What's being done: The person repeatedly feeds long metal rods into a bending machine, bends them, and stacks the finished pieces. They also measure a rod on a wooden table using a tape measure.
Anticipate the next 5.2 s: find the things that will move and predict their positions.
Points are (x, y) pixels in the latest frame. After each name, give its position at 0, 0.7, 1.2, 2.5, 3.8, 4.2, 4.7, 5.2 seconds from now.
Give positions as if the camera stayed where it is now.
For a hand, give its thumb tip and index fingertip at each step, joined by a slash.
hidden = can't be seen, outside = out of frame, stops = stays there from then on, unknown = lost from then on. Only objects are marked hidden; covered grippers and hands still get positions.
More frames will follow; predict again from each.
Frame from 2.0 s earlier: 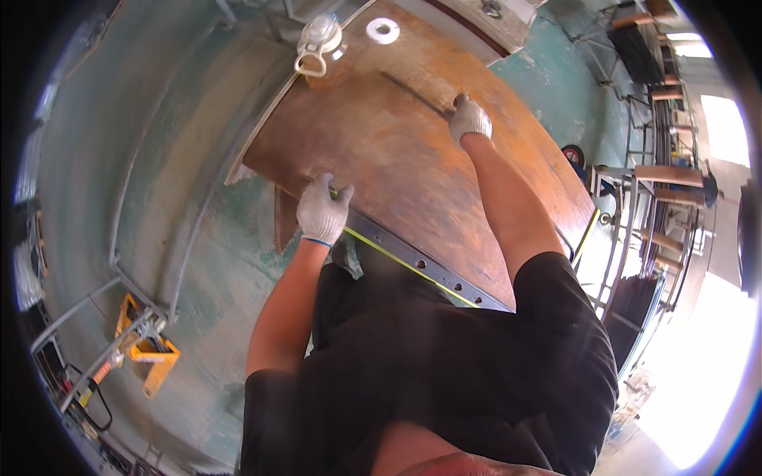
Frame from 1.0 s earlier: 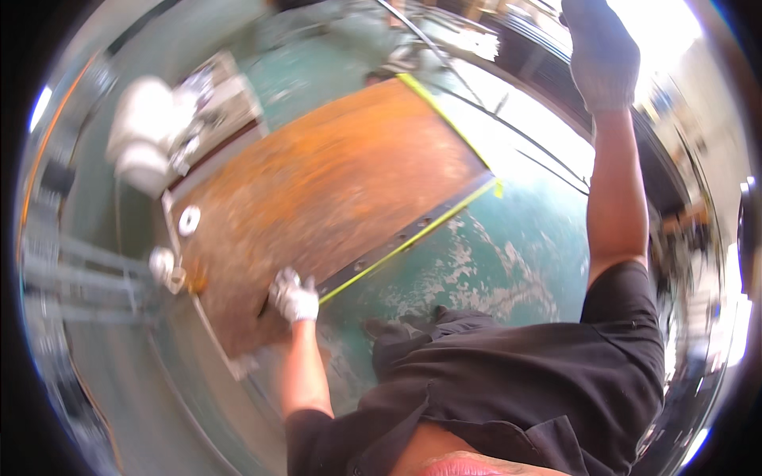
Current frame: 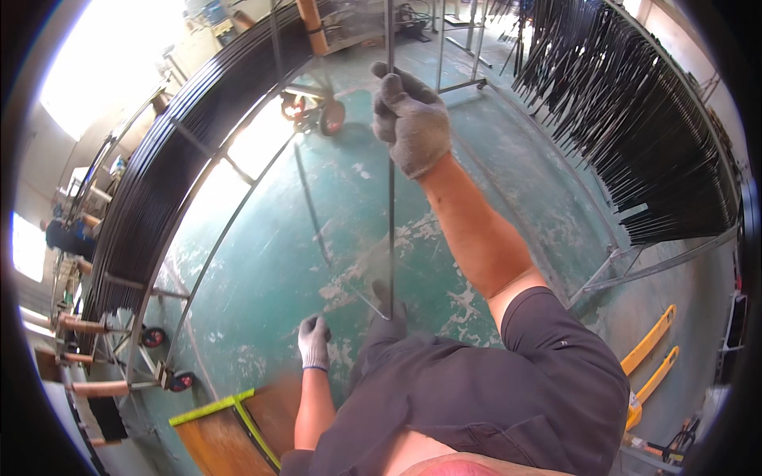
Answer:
U-shaped bent metal rod: (392, 196) (398, 43) (392, 14) outside hidden hidden hidden hidden
left hand: (323, 318)/(322, 316) (410, 86)/(413, 89) (400, 13)/(402, 15) outside outside outside/(364, 1) (319, 1)/(317, 3) (312, 5)/(311, 8)
right hand: (387, 76)/(375, 71) (394, 11)/(392, 11) (395, 52)/(395, 56) outside outside outside outside (299, 8)/(291, 12)

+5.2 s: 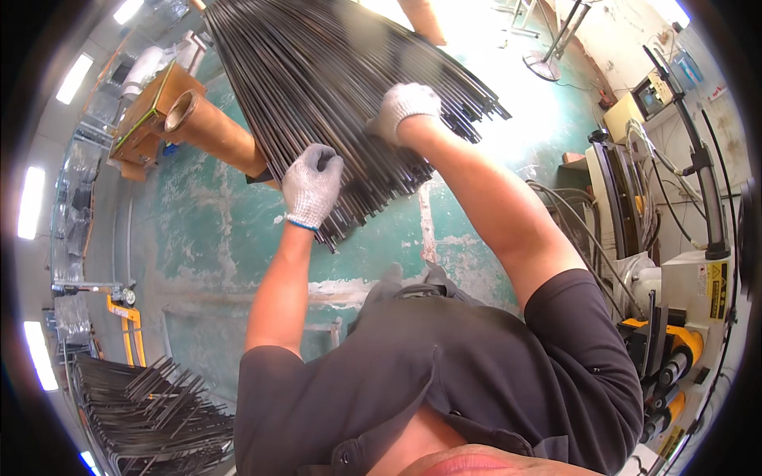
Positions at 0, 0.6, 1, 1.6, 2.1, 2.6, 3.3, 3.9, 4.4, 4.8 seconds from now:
bunch of long dark metal rods: hidden hidden hidden (404, 73) (396, 76) (467, 176) (542, 329) (596, 337) (609, 344) (605, 366)
left hand: (338, 160)/(333, 157) (342, 160)/(342, 160) (348, 137)/(345, 138) (343, 136)/(344, 136) (334, 127)/(336, 127) (368, 85)/(383, 101) (607, 233)/(609, 238) (646, 201)/(649, 208) (661, 228)/(659, 241) (653, 221)/(654, 229)
right hand: (371, 124)/(400, 109) (357, 115)/(389, 106) (395, 101)/(417, 95) (402, 91)/(423, 105) (411, 93)/(419, 122) (569, 398)/(582, 398) (581, 463)/(587, 463) (615, 444)/(615, 439) (643, 405)/(642, 402) (637, 405)/(633, 399)

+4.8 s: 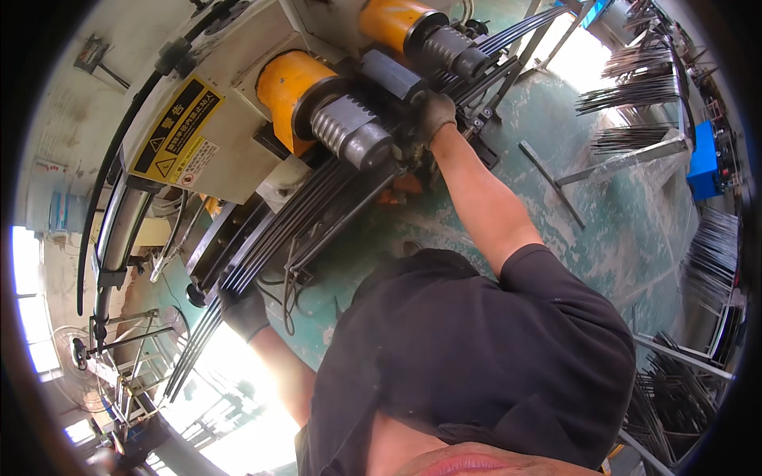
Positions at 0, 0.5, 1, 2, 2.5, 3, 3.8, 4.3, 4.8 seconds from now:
bunch of long dark metal rods: (387, 134) (377, 157) (358, 173) (289, 234) (309, 217) (395, 187) (395, 187) (383, 112) (360, 122)
left hand: (219, 283)/(224, 270) (229, 277)/(233, 260) (236, 270)/(244, 255) (175, 389)/(175, 379) (172, 394)/(174, 379) (291, 326)/(288, 327) (318, 276)/(319, 268) (275, 277)/(264, 275) (186, 313)/(177, 290)
right hand: (416, 88)/(410, 99) (447, 101)/(433, 103) (452, 139)/(445, 142) (455, 255)/(459, 251) (420, 251)/(426, 254) (434, 214)/(438, 216) (473, 220)/(478, 221) (449, 106)/(439, 105) (411, 87)/(403, 87)

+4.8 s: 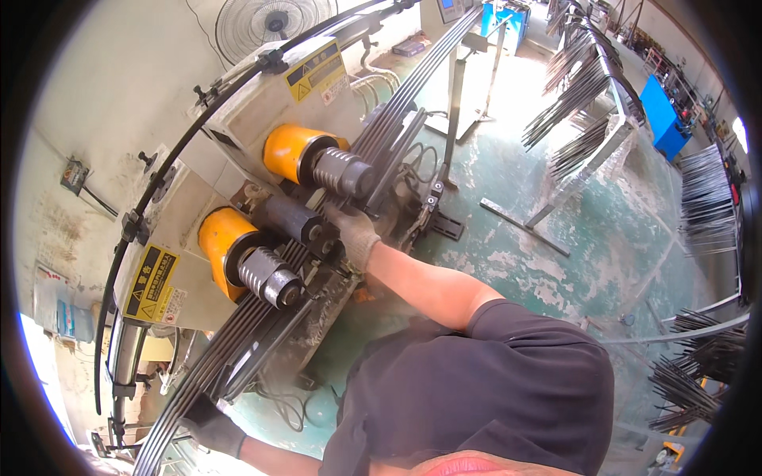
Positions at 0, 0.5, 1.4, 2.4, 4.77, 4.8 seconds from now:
bunch of long dark metal rods: (312, 236) (313, 225) (326, 227) (317, 219) (490, 239) (507, 228)
left hand: (185, 415)/(175, 396) (103, 336)/(103, 325) (126, 162)/(118, 168) (102, 139)/(89, 143) (265, 440)/(267, 428) (277, 430)/(281, 421)
right hand: (329, 207)/(327, 205) (317, 193)/(319, 188) (319, 190)/(318, 188) (313, 193)/(317, 189) (517, 186)/(514, 196) (534, 181)/(530, 192)

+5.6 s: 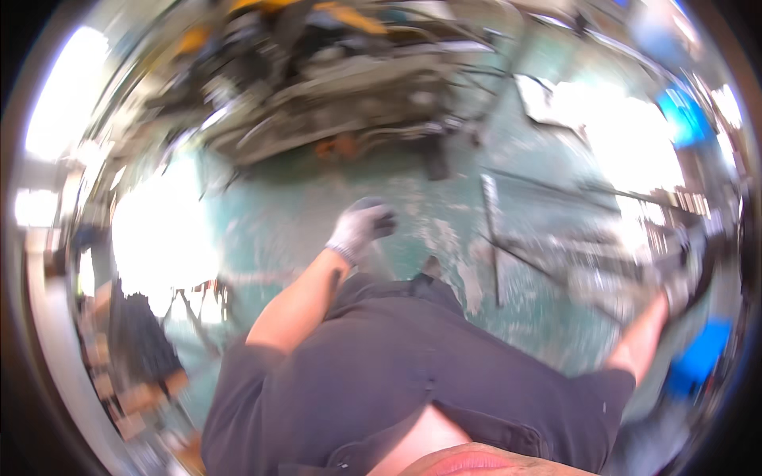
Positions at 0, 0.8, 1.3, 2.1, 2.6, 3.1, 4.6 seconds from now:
bunch of long dark metal rods: hidden hidden hidden (128, 343) (128, 336) (132, 319) (199, 101)
left hand: (384, 207)/(386, 202) (212, 318)/(214, 315) (141, 368)/(139, 367) (140, 370)/(140, 367) (133, 371)/(134, 366) (119, 335)/(121, 328) (140, 147)/(146, 141)
right hand: (658, 242)/(672, 245) (315, 242)/(322, 229) (129, 323)/(122, 310) (134, 335)/(135, 327) (131, 326)/(133, 319) (157, 266)/(150, 265) (252, 66)/(257, 65)

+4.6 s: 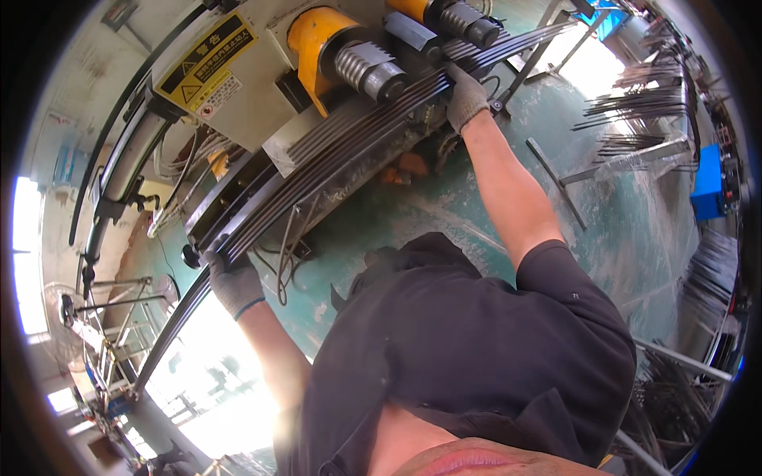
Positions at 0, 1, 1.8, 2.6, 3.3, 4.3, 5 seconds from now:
bunch of long dark metal rods: (369, 117) (377, 105) (356, 144) (162, 271) (163, 278) (353, 103) (353, 103)
left hand: (206, 253)/(214, 239) (238, 213)/(246, 203) (250, 197)/(264, 186) (159, 341)/(158, 330) (156, 331)/(157, 324) (285, 269)/(281, 266) (312, 240)/(312, 234)
right hand: (450, 64)/(444, 64) (421, 72)/(425, 80) (443, 78)/(445, 77) (451, 214)/(451, 210) (436, 202)/(435, 212) (441, 171)/(447, 170) (469, 208)/(473, 221)

